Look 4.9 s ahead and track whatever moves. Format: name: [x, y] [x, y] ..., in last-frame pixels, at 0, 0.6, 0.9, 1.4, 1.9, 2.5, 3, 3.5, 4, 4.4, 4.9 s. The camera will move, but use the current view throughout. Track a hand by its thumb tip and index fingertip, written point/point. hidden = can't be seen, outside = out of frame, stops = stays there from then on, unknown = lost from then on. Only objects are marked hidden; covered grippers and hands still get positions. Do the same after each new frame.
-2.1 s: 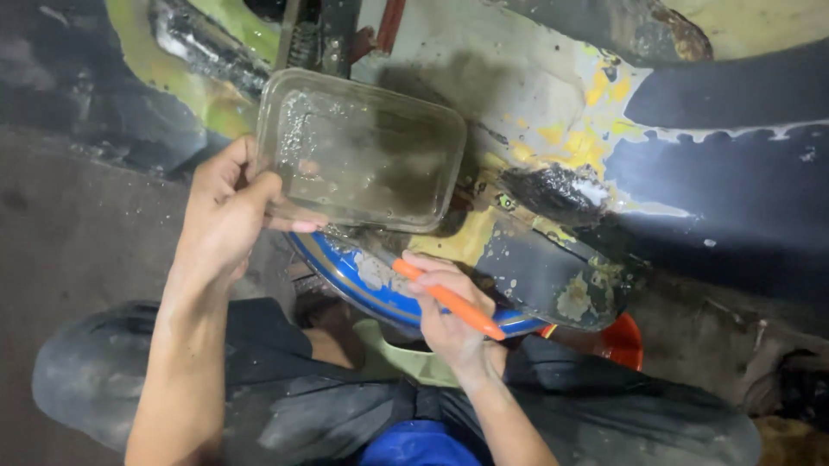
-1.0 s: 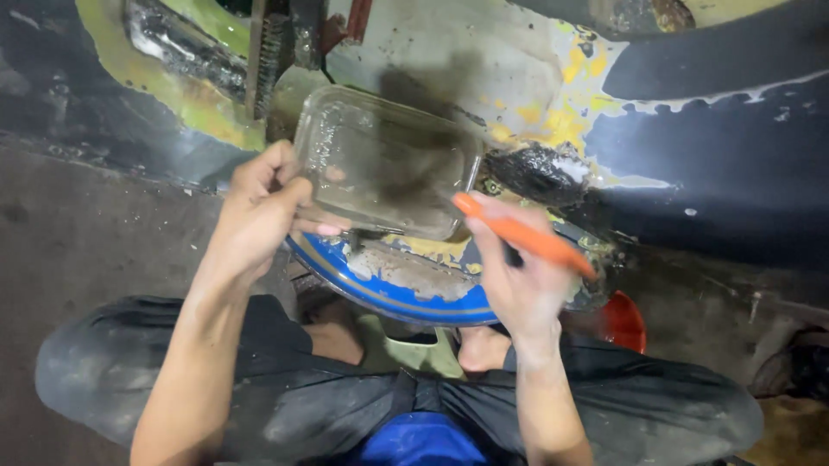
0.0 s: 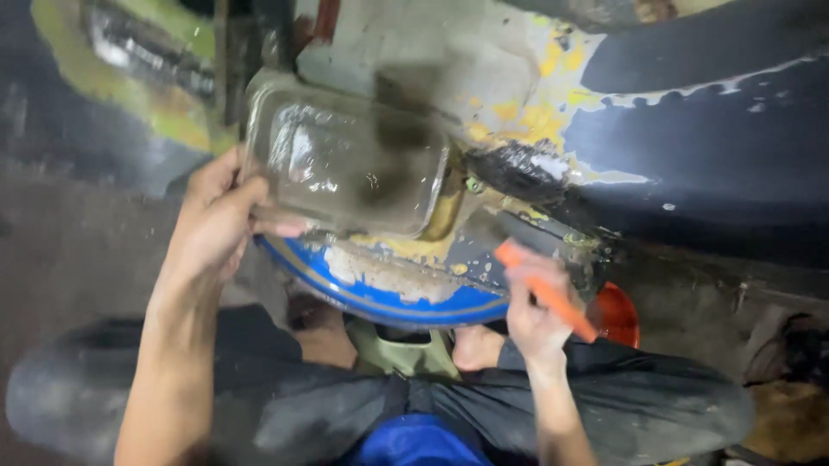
clear plastic container: [347, 160] [362, 172] [431, 196] [440, 226] [447, 225] [448, 226] [447, 226] [445, 225] [454, 224] [447, 216] [445, 215]
orange-handled paintbrush: [525, 268] [586, 312] [637, 336] [748, 371] [725, 362] [700, 298] [705, 301] [694, 290] [653, 336] [601, 326] [662, 326]
left hand: [268, 194]/[253, 194] [291, 198]/[286, 195] [372, 220]/[373, 202] [396, 259]/[396, 240] [419, 236]/[405, 234] [426, 234]/[416, 218] [425, 234]/[412, 216] [422, 234]/[408, 215] [431, 245]/[415, 220] [412, 240]/[398, 214] [411, 267]/[395, 264]
right hand: [511, 270]/[516, 271] [569, 305]/[578, 319] [623, 317]/[622, 332] [735, 351]/[718, 379] [697, 350]/[727, 371] [685, 294]/[690, 302] [685, 297]/[696, 302] [681, 285]/[688, 298] [635, 320]/[640, 328] [591, 313]/[599, 322] [651, 312]/[658, 316]

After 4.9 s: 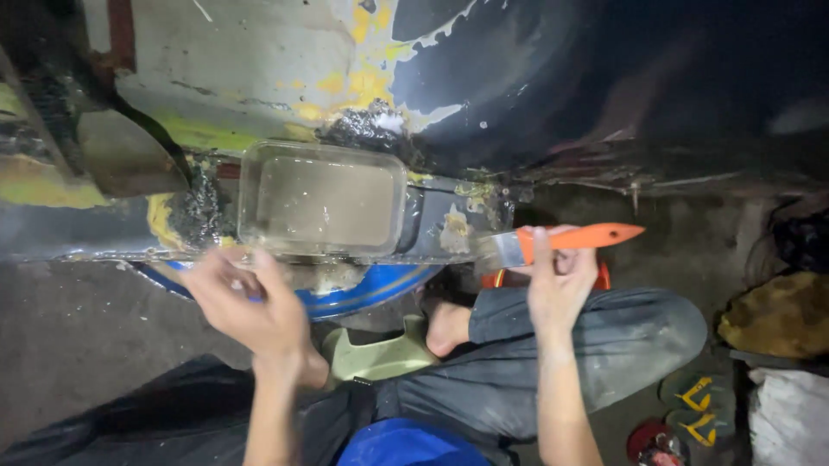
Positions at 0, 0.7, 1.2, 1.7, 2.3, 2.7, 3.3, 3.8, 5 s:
clear plastic container: [321, 199] [321, 199] [321, 199] [321, 199] [308, 188] [303, 188] [237, 192] [240, 190] [203, 216]
orange-handled paintbrush: [551, 241] [505, 232] [454, 243] [440, 243] [320, 189] [397, 186] [484, 198] [483, 202] [362, 154]
left hand: [251, 250]/[238, 252] [412, 272]/[418, 264] [375, 273]/[374, 266] [304, 274]/[300, 273] [260, 239]/[217, 220] [232, 231]/[213, 198] [186, 227]/[168, 208] [200, 223]/[169, 207] [167, 271]/[112, 249]
right hand: [537, 230]/[546, 233] [497, 223]/[506, 224] [444, 237]/[454, 236] [434, 239]/[444, 238] [301, 186]/[303, 184] [385, 191]/[392, 186] [476, 199]/[478, 201] [470, 202]/[475, 232] [357, 141]/[376, 175]

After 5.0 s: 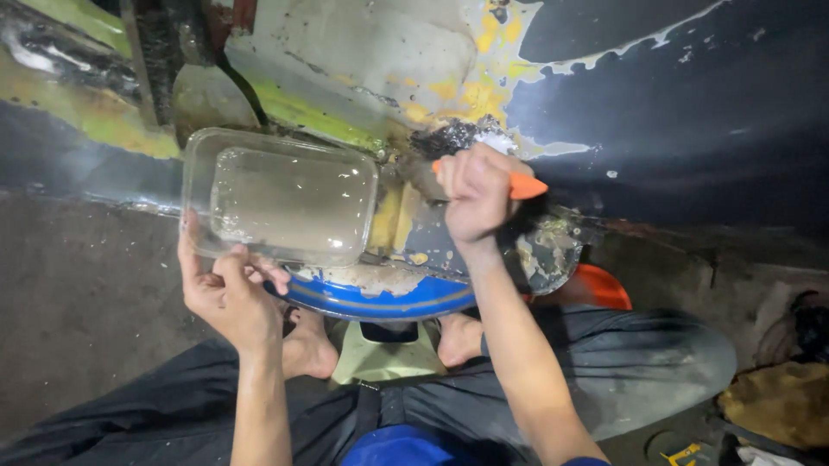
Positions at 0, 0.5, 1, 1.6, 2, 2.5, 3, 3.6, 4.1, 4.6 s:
clear plastic container: [280, 197] [247, 220] [253, 214] [252, 209] [258, 205] [254, 208] stops
orange-handled paintbrush: [469, 176] [450, 168] [438, 176] [432, 180] [437, 199] [435, 202] [462, 219] [490, 242] [521, 243] [551, 288]
left hand: [238, 248]/[191, 214] [204, 267]/[152, 232] [202, 251]/[164, 220] [250, 252]/[163, 231] [263, 263]/[174, 251] [272, 270]/[189, 257] [300, 279]/[218, 259] [303, 272]/[330, 275] [398, 295]/[412, 285] [402, 287]/[414, 284]
right hand: [471, 163]/[475, 198] [448, 159]/[452, 191] [415, 167]/[434, 202] [407, 171]/[427, 208] [416, 187]/[440, 227] [416, 196]/[438, 230] [435, 208]/[459, 243] [477, 233]/[494, 270] [505, 234]/[525, 269] [588, 309]/[585, 320]

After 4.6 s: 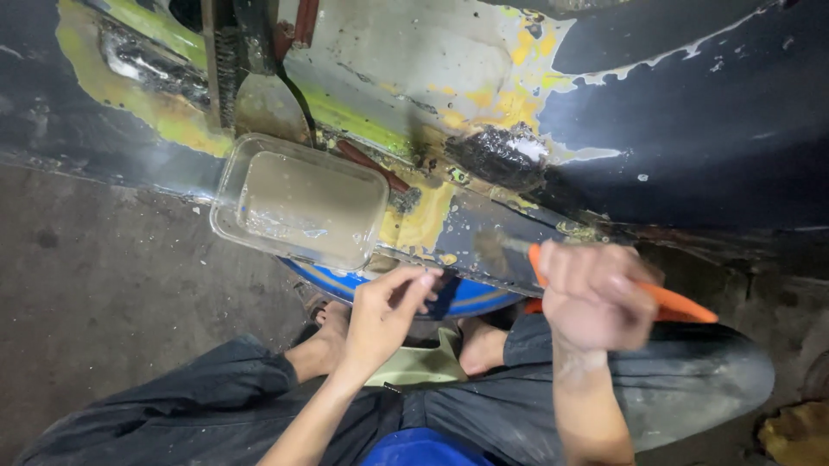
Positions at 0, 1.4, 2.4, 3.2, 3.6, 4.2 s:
orange-handled paintbrush: [576, 273] [589, 252] [604, 295] [648, 309] [649, 306] [615, 293]
left hand: [430, 277]/[441, 274] [460, 232]/[454, 188] [530, 209]/[579, 135] [476, 209]/[524, 138] [476, 206]/[497, 163] [454, 228]/[463, 189]
right hand: [612, 292]/[609, 306] [554, 253]/[575, 247] [592, 301]/[595, 300] [658, 309]/[648, 305] [679, 310]/[654, 303] [624, 287]/[600, 300]

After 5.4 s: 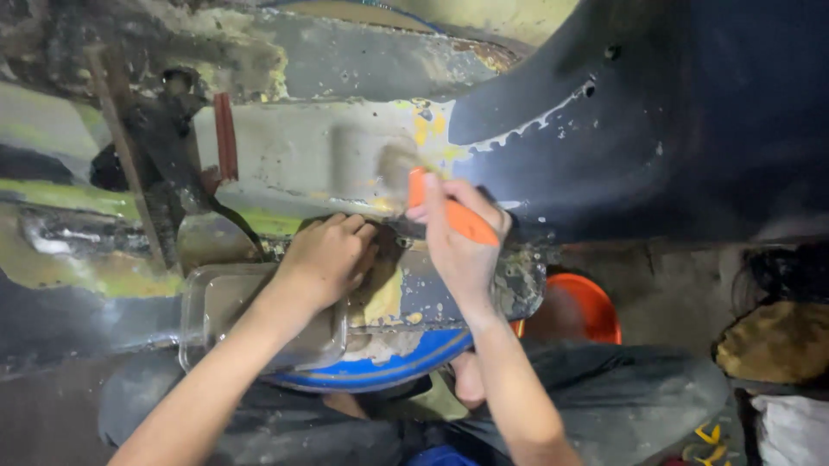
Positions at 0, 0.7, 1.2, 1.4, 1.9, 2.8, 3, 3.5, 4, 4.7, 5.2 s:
clear plastic container: [263, 318] [263, 318] [263, 318] [263, 318] [263, 318] [263, 318] [263, 318] [263, 318] [283, 320] [297, 275] [295, 280]
orange-handled paintbrush: [434, 201] [374, 144] [302, 85] [244, 167] [303, 207] [228, 127] [160, 130] [348, 161] [330, 279] [391, 125] [382, 151]
wooden wire brush: [132, 162] [132, 162] [132, 162] [61, 107] outside outside outside outside outside stops
black-handled metal scraper: [197, 207] [197, 207] [207, 220] [210, 225] [148, 252] [115, 242] [121, 240] [142, 240] stops
dark red strip: [225, 136] [225, 136] [225, 136] [174, 136] hidden hidden hidden [125, 188] [116, 191] stops
left hand: [362, 274]/[364, 243] [317, 199]/[296, 204] [201, 152]/[155, 108] [176, 147]/[141, 116] [44, 178]/[36, 168] [9, 189]/outside [38, 188]/outside [92, 176]/outside [261, 283]/[254, 280] [273, 233]/[284, 221] [288, 232]/[295, 226]
right hand: [437, 178]/[428, 200] [351, 130]/[357, 154] [265, 80]/[268, 99] [194, 174]/[269, 189] [278, 219]/[263, 214] [198, 131]/[201, 119] [145, 138]/[147, 136] [332, 169]/[333, 159] [318, 283]/[321, 291] [374, 128]/[376, 135] [365, 147]/[378, 171]

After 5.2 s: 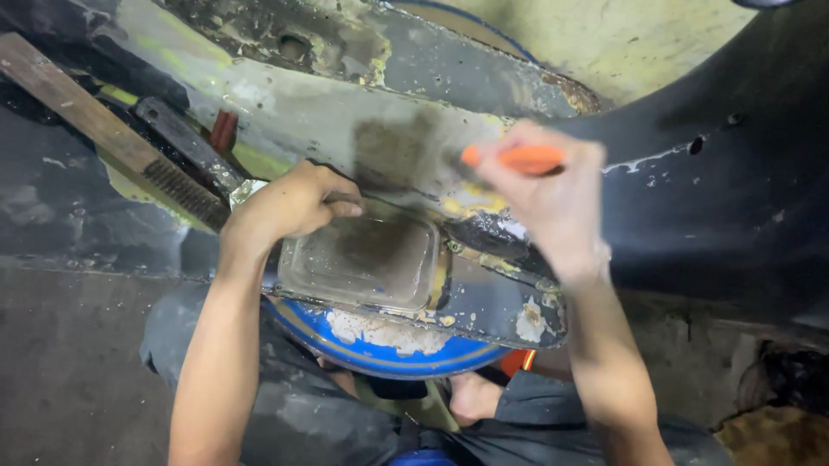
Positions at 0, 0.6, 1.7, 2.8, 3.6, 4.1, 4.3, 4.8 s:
clear plastic container: [359, 256] [347, 265] [315, 180] [355, 148] [281, 261] [279, 279] [275, 300] [269, 302]
orange-handled paintbrush: [495, 158] [472, 192] [535, 167] [512, 142] [430, 140] [490, 68] [406, 61] [286, 82]
left hand: [363, 210]/[369, 206] [343, 223]/[351, 213] [259, 146]/[266, 141] [295, 105]/[307, 88] [239, 225]/[238, 214] [249, 236]/[255, 225] [253, 249]/[264, 252] [249, 258]/[257, 247]
right hand: [478, 150]/[485, 175] [463, 176]/[473, 204] [539, 155]/[531, 153] [493, 138]/[491, 143] [411, 131]/[423, 156] [473, 42]/[467, 83] [381, 33]/[388, 74] [259, 84]/[288, 117]

